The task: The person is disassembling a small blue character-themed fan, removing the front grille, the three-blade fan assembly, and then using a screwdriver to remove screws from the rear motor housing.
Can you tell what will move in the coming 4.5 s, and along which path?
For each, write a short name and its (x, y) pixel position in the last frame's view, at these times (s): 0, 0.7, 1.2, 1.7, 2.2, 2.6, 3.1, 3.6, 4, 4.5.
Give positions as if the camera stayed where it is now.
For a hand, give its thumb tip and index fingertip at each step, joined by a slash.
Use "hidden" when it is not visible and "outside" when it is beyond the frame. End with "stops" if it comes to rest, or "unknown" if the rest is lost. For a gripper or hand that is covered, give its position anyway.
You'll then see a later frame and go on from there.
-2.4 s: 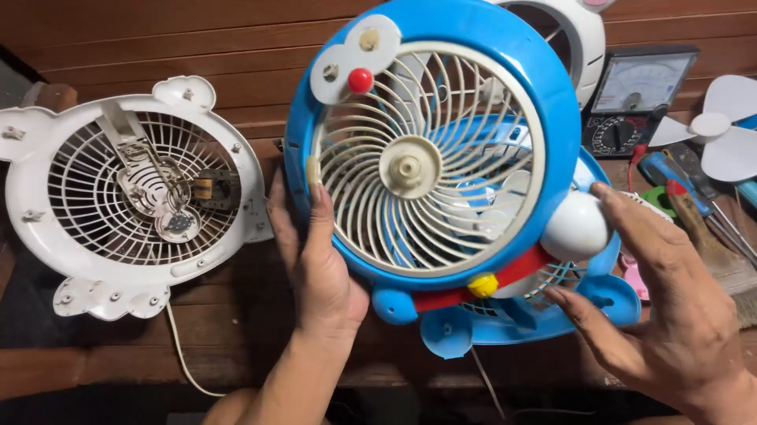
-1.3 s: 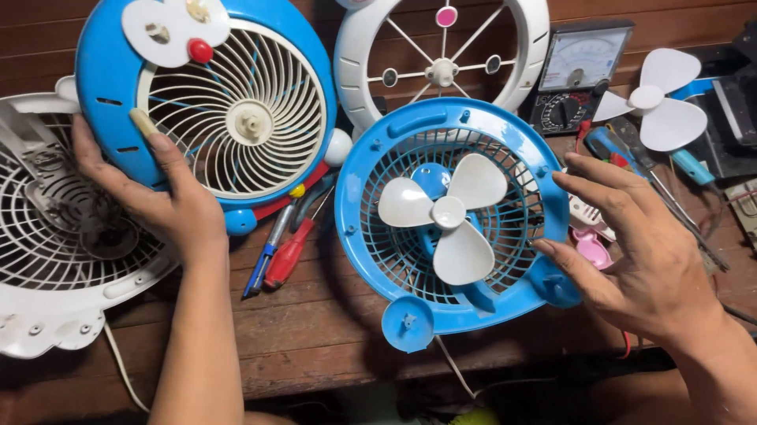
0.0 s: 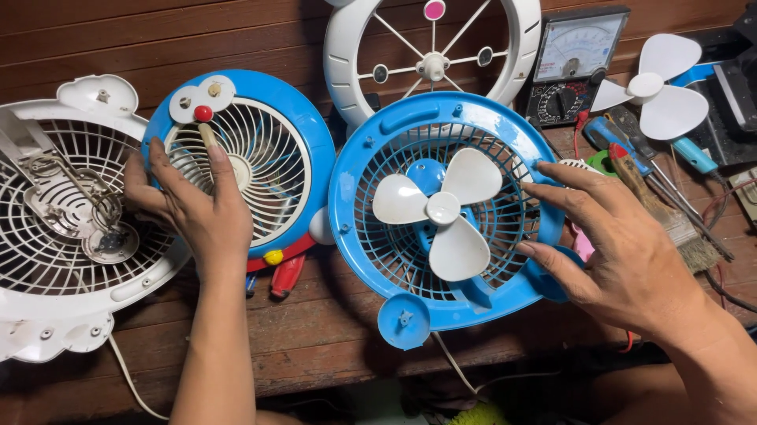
left hand: (214, 150)/(153, 140) (427, 225)/(412, 187) (427, 212)/(442, 229) (254, 157)/(284, 211) (371, 198)/(374, 177) (379, 203)/(382, 183) (463, 271)/(421, 206) (466, 265)/(419, 221) (410, 279)/(386, 238) (354, 208)/(323, 188)
right hand: (527, 250)/(530, 188) (527, 241)/(533, 187) (532, 240)/(539, 194) (530, 242)/(540, 195) (465, 273)/(483, 246) (486, 244)/(501, 206) (451, 208)/(478, 204) (427, 202)/(464, 194) (398, 216)/(466, 193) (431, 217)/(469, 215)

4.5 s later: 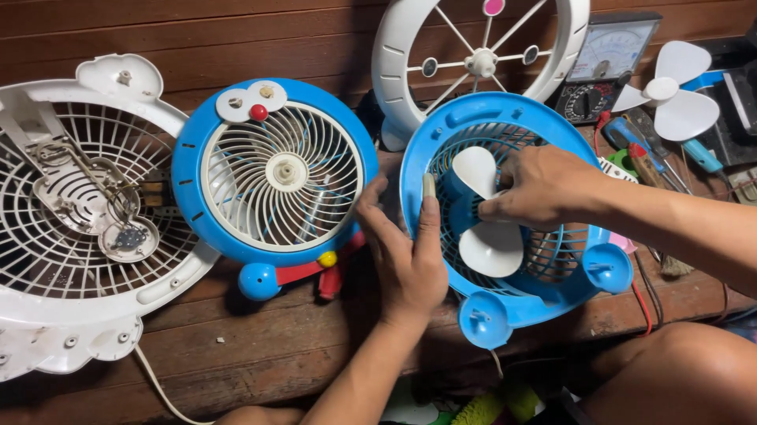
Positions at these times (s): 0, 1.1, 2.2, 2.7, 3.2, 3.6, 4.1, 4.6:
blue rear fan housing: (503, 213) (532, 234) (541, 236) (536, 238) (528, 243) (524, 250) (525, 257) (527, 256)
white three-blade fan propeller: (497, 207) (523, 231) (540, 222) (533, 231) (528, 238) (525, 244) (524, 254) (526, 253)
left hand: (428, 203)/(384, 182) (457, 218)/(460, 205) (561, 204)/(498, 220) (544, 179)/(492, 209) (533, 197)/(486, 224) (523, 192)/(492, 232) (514, 193)/(505, 236) (508, 194)/(505, 240)
right hand: (481, 211)/(517, 210) (510, 233)/(548, 234) (515, 209)/(530, 228) (513, 206)/(534, 230) (527, 202)/(534, 234) (519, 206)/(529, 241) (520, 210)/(529, 249) (518, 208)/(529, 252)

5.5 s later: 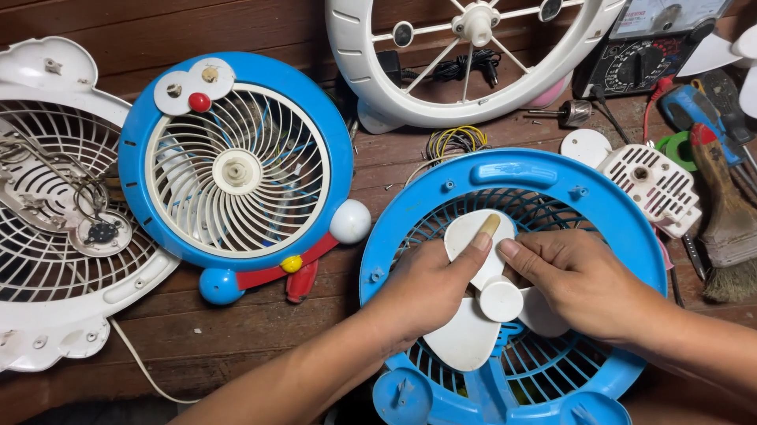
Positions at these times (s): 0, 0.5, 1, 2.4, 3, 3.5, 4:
blue rear fan housing: (511, 295) (512, 297) (517, 312) (501, 304) (500, 298) (497, 292) (499, 290)
left hand: (487, 232)/(494, 269) (512, 246)/(510, 272) (537, 276)/(484, 295) (510, 253)/(475, 298) (505, 246)/(471, 291) (498, 240)/(471, 289) (512, 234)/(481, 280)
right hand: (502, 244)/(523, 290) (504, 258)/(526, 290) (499, 291)/(537, 323) (496, 234)/(488, 308) (488, 234)/(488, 313) (488, 231)/(488, 311) (491, 221)/(489, 306)

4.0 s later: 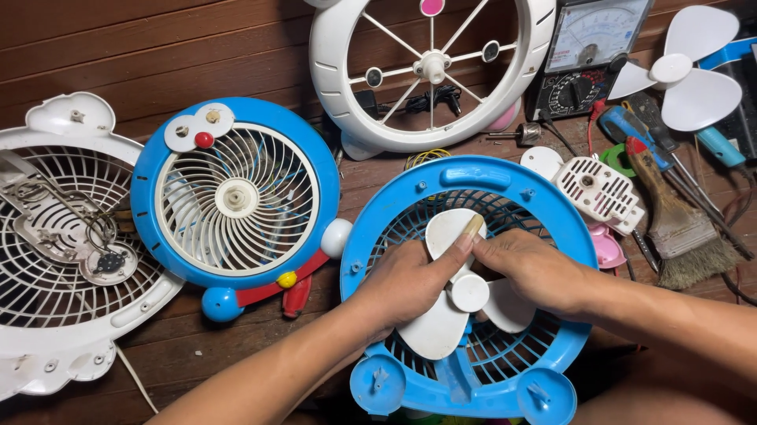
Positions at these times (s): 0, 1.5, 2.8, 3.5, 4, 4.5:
blue rear fan housing: (468, 283) (456, 283) (434, 281) (431, 290) stops
white three-blade fan propeller: (468, 292) (636, 142) (585, 175) stops
left hand: (471, 230)/(454, 277) (365, 235)/(366, 209) (319, 260)/(342, 271) (323, 264)/(350, 278) (324, 264)/(344, 289) (325, 265)/(345, 293)
right hand: (457, 224)/(464, 301) (702, 166)/(713, 163) (473, 284)/(473, 269) (451, 284)/(445, 276) stops

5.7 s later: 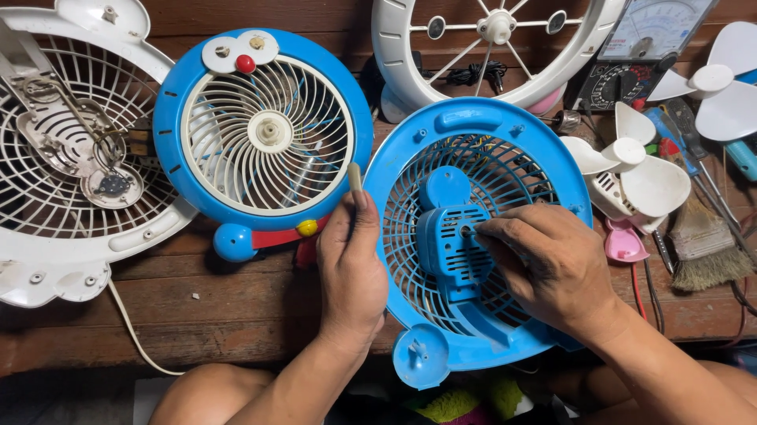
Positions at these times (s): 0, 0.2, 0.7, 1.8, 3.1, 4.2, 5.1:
blue rear fan housing: (474, 234) (481, 235) (495, 240) stops
right hand: (484, 239)/(481, 229) (487, 246)/(484, 237) (514, 257)/(512, 232) (499, 252)/(500, 246) (508, 253)/(494, 244) (503, 257)/(498, 246) (506, 250)/(494, 241)

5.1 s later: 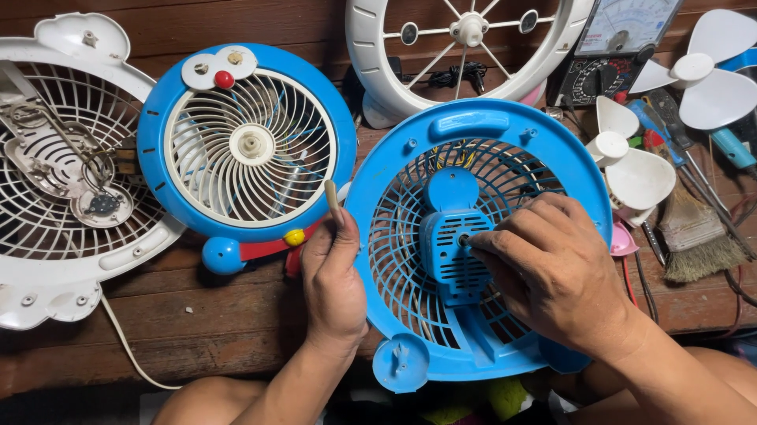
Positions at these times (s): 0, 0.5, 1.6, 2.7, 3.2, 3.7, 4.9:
blue rear fan housing: (477, 240) (476, 239) (467, 236) (455, 228) (440, 219) (438, 222) (452, 230)
blue-handled screwdriver: (662, 139) (662, 139) (662, 139) (662, 139) (662, 139) (662, 139) (693, 140)
left hand: (343, 211)/(355, 247) (345, 216)/(358, 243) (333, 207)/(346, 239) (311, 209)/(340, 186) (307, 209)/(345, 192) (308, 205)/(346, 182) (355, 212)/(345, 174)
right hand: (488, 250)/(475, 241) (484, 251)/(476, 246) (487, 240)/(486, 221) (563, 234)/(581, 205) (638, 178)/(633, 159) outside (707, 164)/(714, 129)

